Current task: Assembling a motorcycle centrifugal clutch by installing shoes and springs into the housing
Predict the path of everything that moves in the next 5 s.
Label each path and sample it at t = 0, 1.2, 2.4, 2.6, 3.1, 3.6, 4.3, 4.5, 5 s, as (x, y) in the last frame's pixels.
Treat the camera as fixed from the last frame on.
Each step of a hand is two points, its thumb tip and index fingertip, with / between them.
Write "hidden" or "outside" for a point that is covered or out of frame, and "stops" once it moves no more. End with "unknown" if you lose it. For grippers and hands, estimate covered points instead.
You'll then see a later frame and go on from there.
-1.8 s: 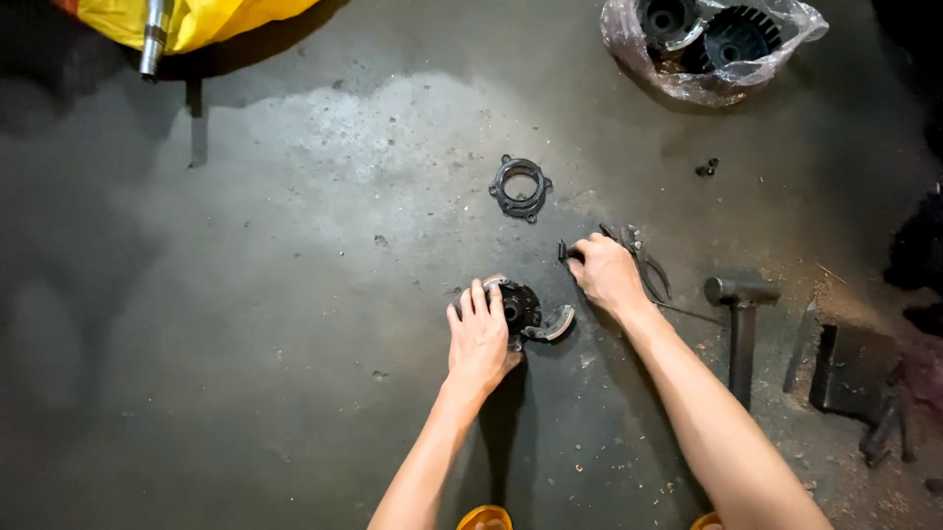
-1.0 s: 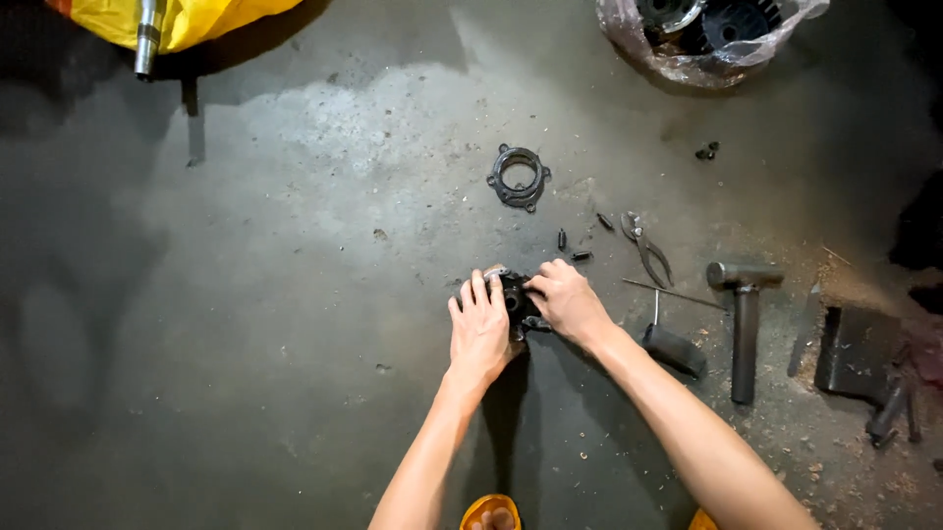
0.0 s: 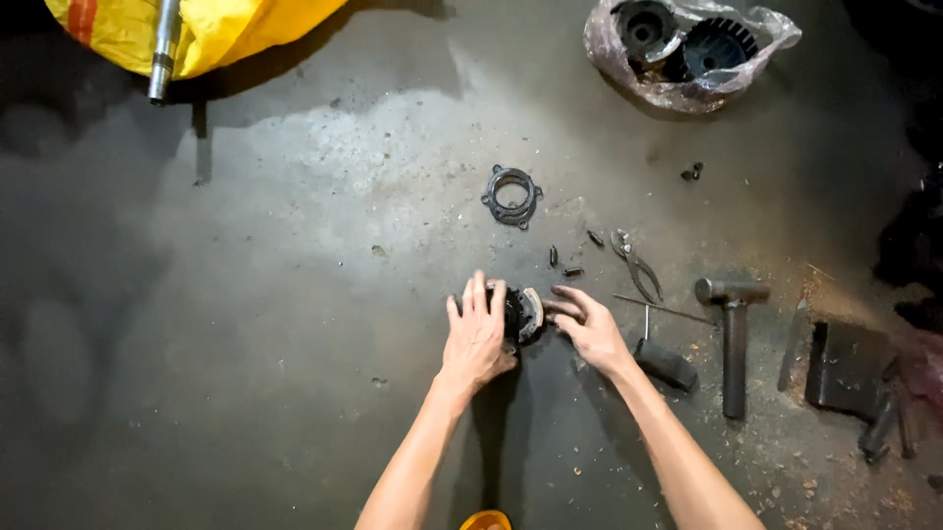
centrifugal clutch assembly with shoes: (511, 317) (522, 350) (519, 346) (515, 347) (526, 341) (520, 353) (514, 315) (516, 323) (501, 321)
small black clutch spring: (572, 271) (572, 271) (572, 271) (572, 271) (572, 271) (572, 271) (576, 269) (532, 293) (480, 320)
left hand: (509, 361)/(498, 284) (547, 407)/(513, 308) (545, 406)/(513, 303) (538, 397)/(510, 306) (551, 405)/(503, 296) (548, 405)/(516, 315) (524, 336)/(522, 284) (529, 303)/(529, 289) (471, 326)/(480, 313)
right hand: (559, 321)/(555, 289) (536, 391)/(523, 309) (526, 395)/(520, 307) (539, 386)/(521, 297) (534, 390)/(525, 296) (521, 401)/(518, 313) (573, 280)/(578, 271) (543, 299)/(536, 305) (637, 254)/(659, 245)

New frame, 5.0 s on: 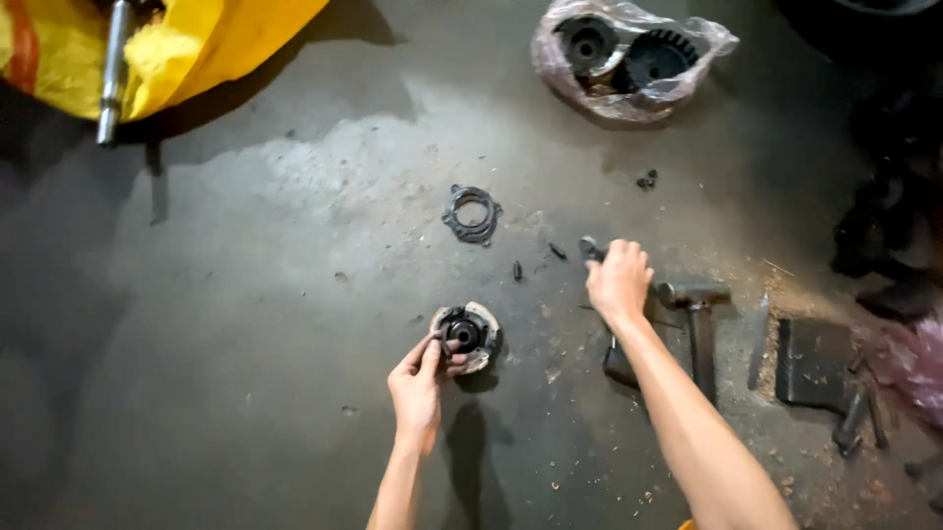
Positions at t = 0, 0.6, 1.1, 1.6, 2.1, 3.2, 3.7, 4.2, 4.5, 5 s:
metal pliers: (595, 255) (550, 325) (474, 381) (498, 359) (477, 378) (485, 370) (491, 369) (490, 367) (496, 368) (483, 377)
small black clutch spring: (441, 340) (440, 349) (434, 350) (429, 350) (439, 350) (453, 356) (459, 354) (453, 351) (408, 349) (436, 350)
left hand: (431, 346)/(442, 333) (437, 351)/(433, 335) (433, 347)/(433, 331) (428, 348)/(426, 333) (438, 344)/(436, 331) (453, 356)/(464, 346) (457, 352)/(469, 345) (454, 348)/(462, 335) (422, 348)/(421, 330) (433, 341)/(430, 328)
right hand: (596, 263)/(616, 252) (530, 326)/(518, 330) (481, 396)/(492, 421) (480, 393)/(491, 384) (480, 390)/(494, 413) (480, 385)/(495, 409) (492, 389)/(500, 410) (491, 383)/(502, 407) (492, 387)/(506, 413) (486, 392)/(501, 413)

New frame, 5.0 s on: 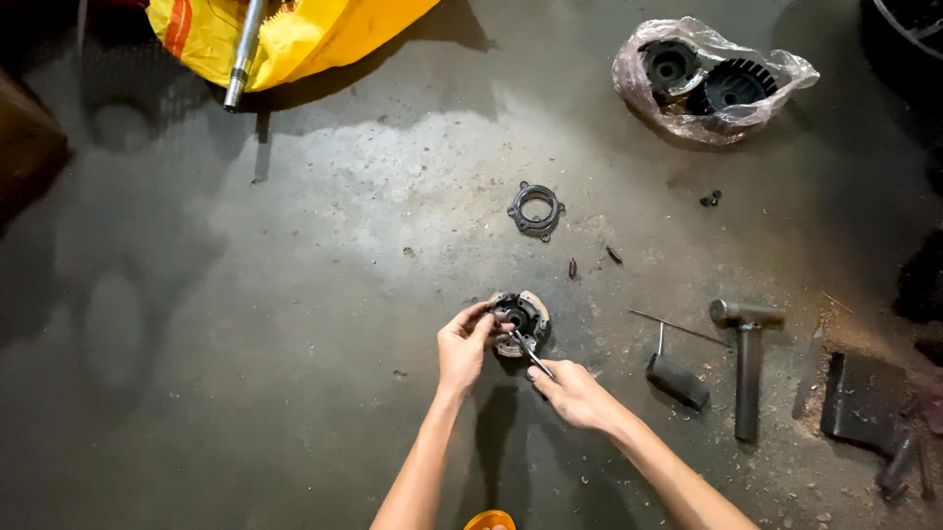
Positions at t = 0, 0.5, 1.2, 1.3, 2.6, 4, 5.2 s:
metal pliers: (533, 358) (536, 358) (542, 359) (543, 360) (571, 255) (580, 308) (539, 359)
small black clutch spring: (501, 319) (513, 330) (524, 333) (525, 334) hidden (486, 270) (486, 270)
small black clutch spring: (572, 268) (572, 268) (572, 268) (572, 268) hidden (506, 305) (518, 333)
left hand: (490, 318)/(489, 306) (513, 337)/(515, 325) (517, 338)/(527, 333) (519, 337)/(529, 333) (488, 279)/(479, 273) (496, 315)/(502, 298) (511, 337)/(521, 331)
right hand: (535, 373)/(546, 395) (540, 371)/(550, 395) (539, 376)/(550, 398) (540, 377)/(550, 399) (567, 273)/(587, 269) (571, 328)/(570, 340) (540, 374)/(550, 397)

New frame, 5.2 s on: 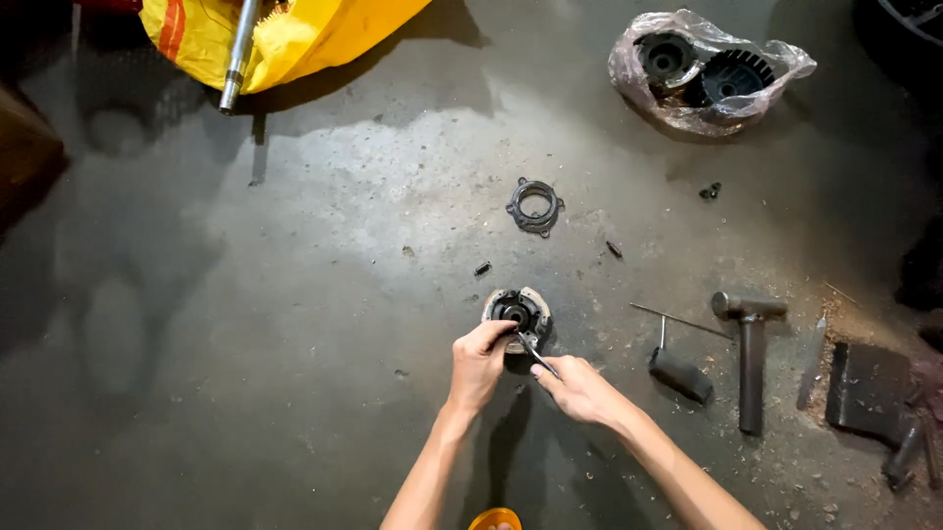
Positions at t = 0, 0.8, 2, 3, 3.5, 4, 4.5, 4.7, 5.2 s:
metal pliers: (538, 356) (540, 355) (545, 350) (538, 354) (539, 352) (541, 354) (564, 319) (619, 248) (566, 279)
small black clutch spring: (516, 330) (520, 329) (495, 311) (517, 325) (520, 327) (524, 328) (510, 281) (463, 253) (473, 268)
small black clutch spring: (613, 249) (613, 249) (613, 249) (613, 249) (613, 249) (613, 249) (613, 249) (595, 259) (551, 287)
left hand: (510, 335)/(519, 328) (516, 333)/(524, 329) (495, 316)/(492, 304) (513, 330)/(521, 322) (516, 334)/(524, 326) (518, 329)/(529, 325) (507, 279)/(509, 273) (472, 261)/(466, 256) (543, 290)/(547, 282)
right hand: (539, 371)/(550, 393) (539, 366)/(551, 393) (544, 366)/(553, 388) (541, 367)/(551, 388) (537, 371)/(548, 390) (533, 376)/(543, 391) (567, 329)/(572, 344) (606, 263)/(616, 261) (554, 301)/(559, 296)

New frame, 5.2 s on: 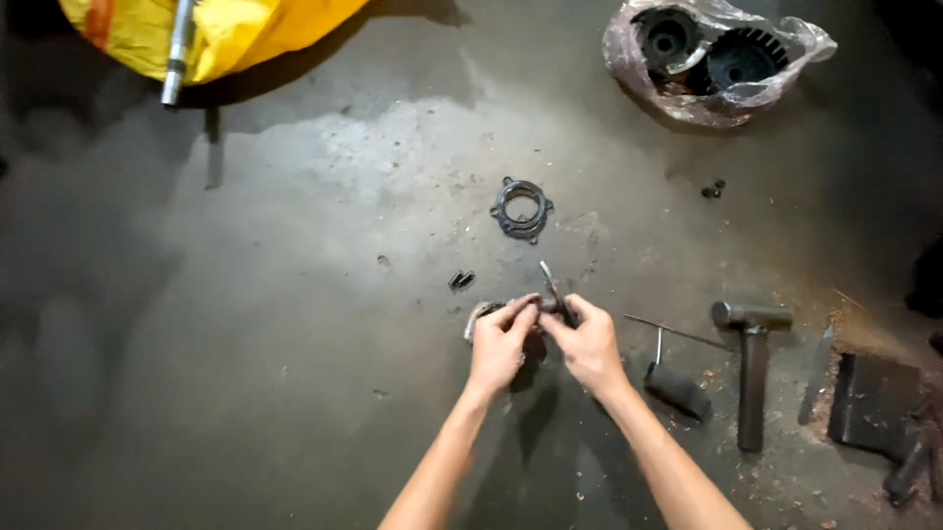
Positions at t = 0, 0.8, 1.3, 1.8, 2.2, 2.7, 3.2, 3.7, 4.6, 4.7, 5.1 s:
metal pliers: (557, 296) (517, 379) (520, 378) (521, 380) (528, 375) (527, 373) (533, 374) (522, 377) (525, 385) (526, 382) (536, 378)
small black clutch spring: (541, 302) (493, 339) (496, 343) (500, 352) (505, 348) (506, 348) (462, 337) (492, 338) (501, 360) (505, 357) (518, 354)
left hand: (532, 311)/(536, 300) (486, 340)/(484, 323) (489, 353)/(494, 337) (487, 360)/(503, 352) (496, 356)/(510, 350) (496, 354)/(510, 348) (475, 340)/(474, 325) (488, 337)/(486, 322) (495, 367)/(505, 359) (499, 367)/(509, 358) (511, 368)/(519, 352)
right hand: (544, 320)/(550, 314) (521, 396)/(531, 422) (524, 395)/(534, 419) (525, 394)/(537, 420) (522, 412)/(527, 412) (525, 401)/(531, 410) (533, 394)/(539, 422) (526, 393)/(537, 419) (527, 402)/(542, 425) (526, 407)/(538, 424) (534, 408)/(526, 400)

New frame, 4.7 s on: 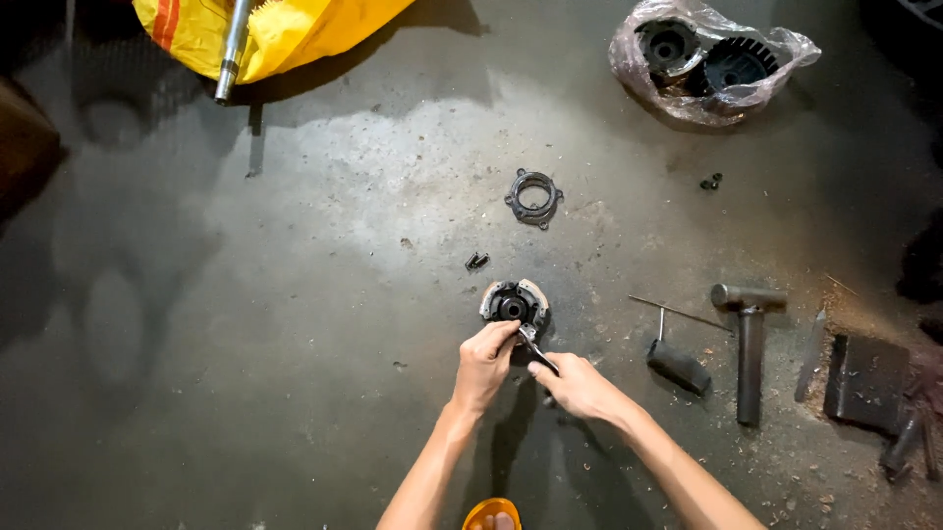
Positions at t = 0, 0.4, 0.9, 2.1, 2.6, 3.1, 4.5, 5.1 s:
centrifugal clutch assembly with shoes: (514, 311) (513, 312) (523, 316) (514, 308) (514, 306) (515, 311) (530, 306) (531, 298)
metal pliers: (536, 352) (545, 352) (559, 336) (599, 297) (570, 310) (547, 275) (582, 358) (605, 326)
left hand: (512, 335)/(521, 327) (523, 334)/(530, 319) (523, 309)/(525, 299) (527, 322)/(525, 322) (531, 323)/(528, 318) (520, 356)/(490, 327) (543, 366)/(544, 358) (536, 318)/(535, 316)
right hand: (536, 374)/(547, 391) (543, 379)/(535, 372) (556, 348)/(550, 362) (586, 293)/(585, 286) (541, 286)/(538, 294) (539, 280)/(533, 276) (565, 348)/(563, 343) (589, 319)/(584, 314)

